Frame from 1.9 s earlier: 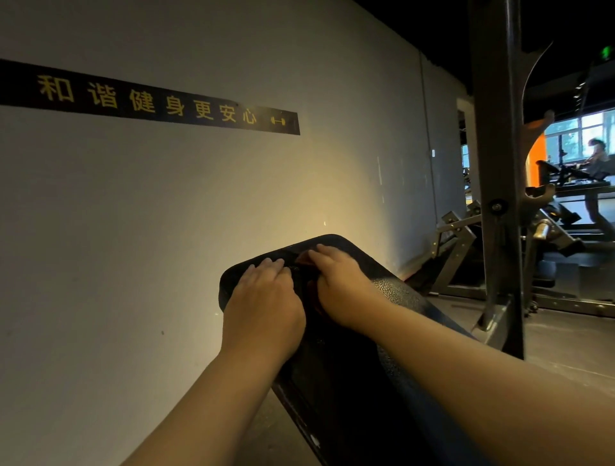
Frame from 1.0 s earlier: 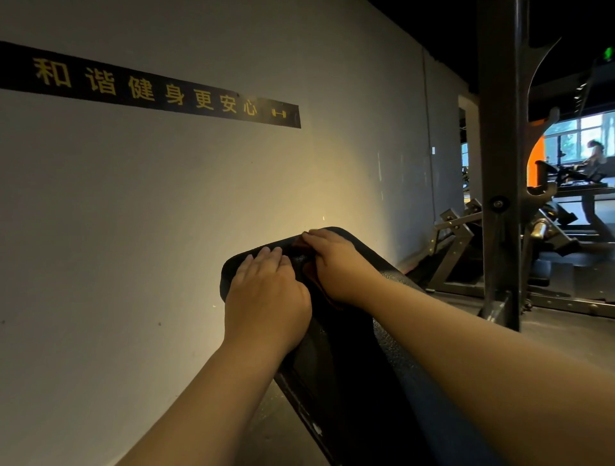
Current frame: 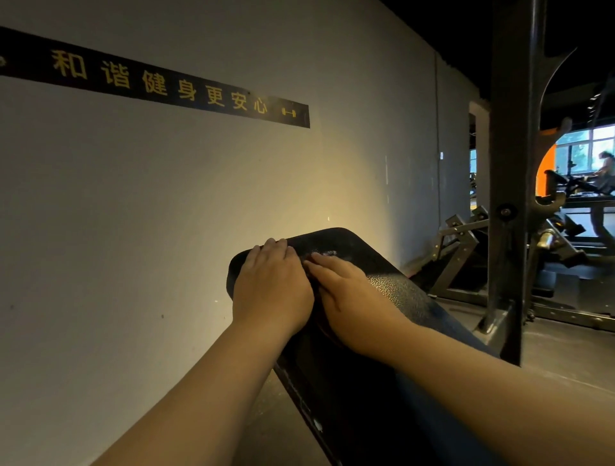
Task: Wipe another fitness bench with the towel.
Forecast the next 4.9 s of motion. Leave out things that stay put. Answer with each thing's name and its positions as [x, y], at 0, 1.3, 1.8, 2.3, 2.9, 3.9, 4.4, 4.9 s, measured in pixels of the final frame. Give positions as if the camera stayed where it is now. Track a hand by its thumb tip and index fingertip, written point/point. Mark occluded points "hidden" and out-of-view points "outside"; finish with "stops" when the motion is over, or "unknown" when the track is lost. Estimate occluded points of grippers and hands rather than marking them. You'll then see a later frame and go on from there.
small dark red towel: [321, 300] [321, 304] [312, 271] [348, 270] [335, 335] [344, 282] [320, 304] [308, 296]
left hand: [296, 258]/[292, 235] [294, 266]/[291, 238] [286, 258]/[290, 253] [296, 258]/[294, 244] [298, 263]/[303, 246] [289, 252]/[301, 239] [285, 249]/[299, 238] [284, 248]/[298, 239]
right hand: [321, 281]/[305, 254] [312, 281]/[295, 255] [305, 262]/[302, 238] [350, 259]/[342, 236] [332, 302]/[308, 274] [343, 264]/[335, 241] [319, 276]/[297, 254] [308, 277]/[296, 251]

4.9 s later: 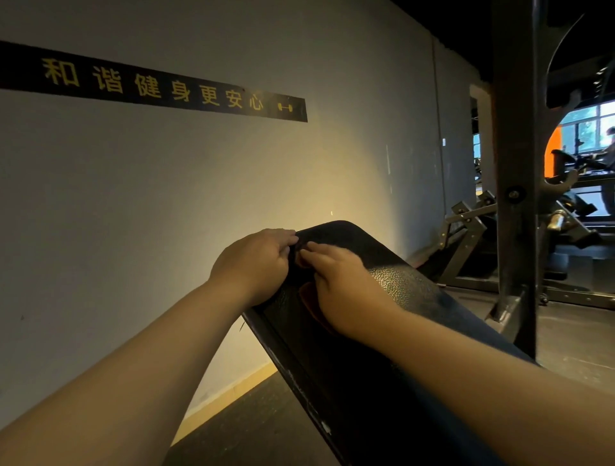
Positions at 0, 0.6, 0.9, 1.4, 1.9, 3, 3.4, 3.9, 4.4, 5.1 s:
small dark red towel: [312, 292] [317, 268] [318, 309] [314, 291] [336, 264] [355, 313] [353, 311] [324, 302] [327, 281] [355, 338]
left hand: [285, 244]/[299, 233] [283, 243]/[294, 247] [289, 249]/[297, 236] [291, 253]/[302, 252] [286, 256]/[293, 254] [295, 265]/[311, 248] [295, 259]/[304, 241] [298, 259]/[307, 239] [298, 257]/[308, 237] [368, 290]/[355, 249]
right hand: [311, 273]/[297, 246] [307, 258]/[312, 236] [319, 277]/[302, 250] [311, 281]/[313, 246] [332, 254]/[335, 229] [354, 288]/[334, 254] [351, 281]/[332, 256] [326, 280]/[316, 251] [327, 267]/[325, 241] [358, 264]/[345, 239]

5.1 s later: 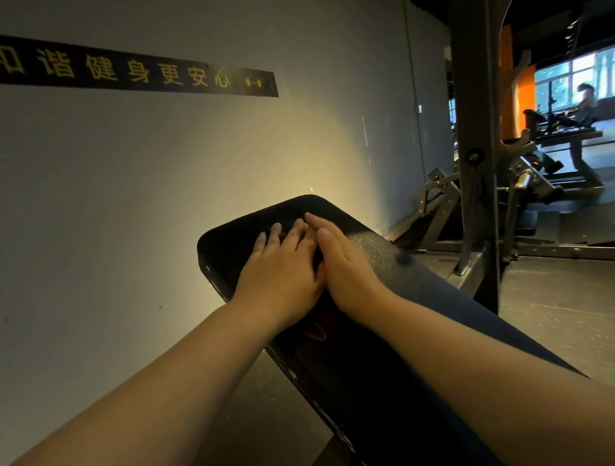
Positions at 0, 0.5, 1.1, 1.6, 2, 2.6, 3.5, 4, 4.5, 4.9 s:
small dark red towel: [318, 300] [335, 303] [313, 287] [313, 271] [287, 244] [288, 239] [274, 259] [285, 265] [333, 287] [289, 232]
left hand: [327, 256]/[315, 220] [339, 264]/[327, 245] [320, 252]/[320, 229] [323, 247]/[329, 225] [305, 222]/[293, 218] [308, 225]/[310, 214] [281, 241]/[298, 229] [291, 248]/[306, 232] [342, 265]/[353, 244] [302, 229]/[300, 215]
right hand: [315, 233]/[304, 212] [343, 231]/[332, 217] [328, 248]/[318, 225] [338, 243]/[327, 222] [340, 250]/[328, 230] [347, 248]/[334, 226] [348, 250]/[336, 230] [348, 253]/[335, 230] [353, 256]/[339, 237] [370, 255]/[355, 231]

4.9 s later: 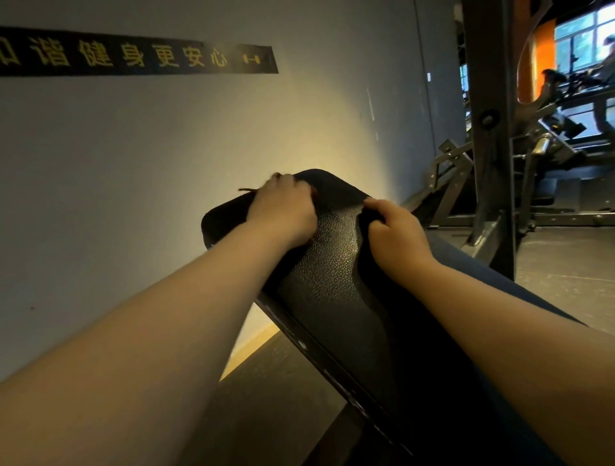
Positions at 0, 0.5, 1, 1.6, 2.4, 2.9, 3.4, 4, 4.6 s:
small dark red towel: [293, 207] [297, 200] [322, 203] [325, 188] [360, 248] [330, 266] [331, 272] [327, 328] [308, 255]
left hand: [307, 202]/[304, 188] [300, 188]/[293, 183] [327, 184]/[329, 179] [325, 172]/[318, 169] [388, 247]/[394, 220] [334, 256]/[338, 223] [331, 265]/[331, 231] [303, 285]/[331, 251] [288, 228]/[293, 207]
right hand: [378, 225]/[362, 201] [374, 223]/[359, 205] [385, 221]/[372, 215] [388, 221]/[380, 208] [395, 230]/[388, 205] [386, 228]/[382, 211] [382, 269]/[373, 241] [323, 309]/[317, 262] [301, 235]/[291, 214]

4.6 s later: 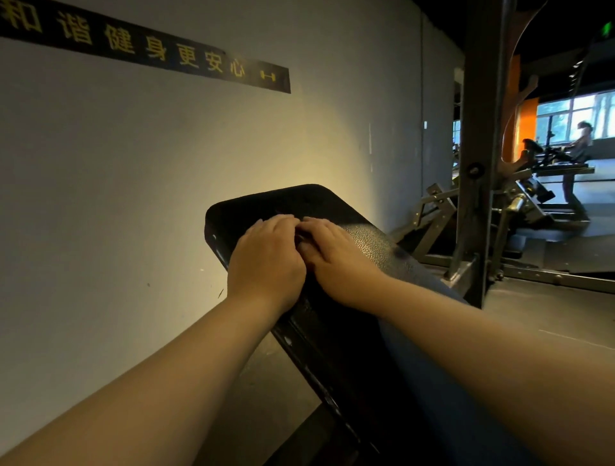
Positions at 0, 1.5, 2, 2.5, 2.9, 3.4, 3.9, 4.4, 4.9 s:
small dark red towel: [304, 261] [315, 257] [316, 271] [356, 337] [287, 329] [251, 267] [221, 251] [226, 259] [207, 235]
left hand: [291, 233]/[297, 215] [296, 247]/[297, 216] [298, 254]/[300, 227] [336, 337]/[327, 289] [294, 305]/[278, 257] [259, 263]/[241, 247] [215, 251]/[201, 241] [234, 243]/[230, 233] [211, 233]/[206, 217]
right hand: [301, 242]/[293, 222] [307, 237]/[293, 214] [318, 272]/[310, 244] [359, 327]/[346, 291] [264, 327]/[248, 274] [268, 251]/[240, 230] [245, 241]/[228, 220] [246, 230]/[231, 208] [231, 237]/[214, 214]

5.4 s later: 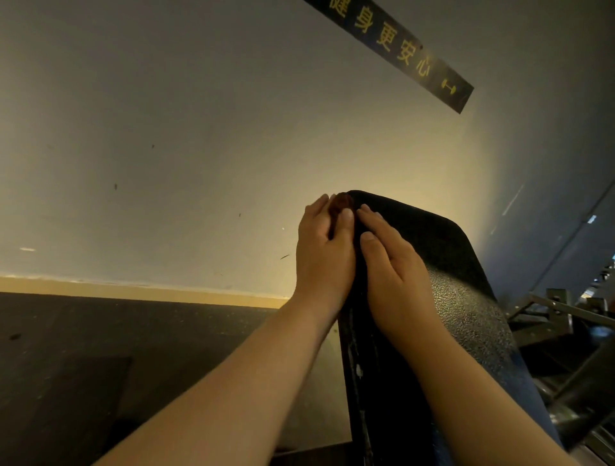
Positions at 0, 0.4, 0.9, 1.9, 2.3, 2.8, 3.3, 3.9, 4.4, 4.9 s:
small dark red towel: [340, 209] [342, 211] [338, 208] [336, 201] [341, 217] [345, 219] [343, 204] [344, 219] [347, 235] [336, 261]
left hand: [344, 209]/[348, 196] [343, 211]/[341, 193] [343, 209]/[340, 190] [326, 195]/[347, 210] [330, 211]/[351, 213] [333, 216]/[344, 204] [333, 201]/[335, 186] [334, 217]/[336, 199] [334, 231]/[339, 217] [335, 262]/[355, 255]
right hand: [369, 235]/[357, 202] [370, 235]/[358, 202] [369, 235]/[356, 202] [368, 236]/[357, 205] [369, 237]/[356, 205] [368, 236]/[354, 206] [367, 234]/[355, 205] [379, 288]/[369, 245] [382, 297]/[372, 251] [382, 297]/[370, 253]

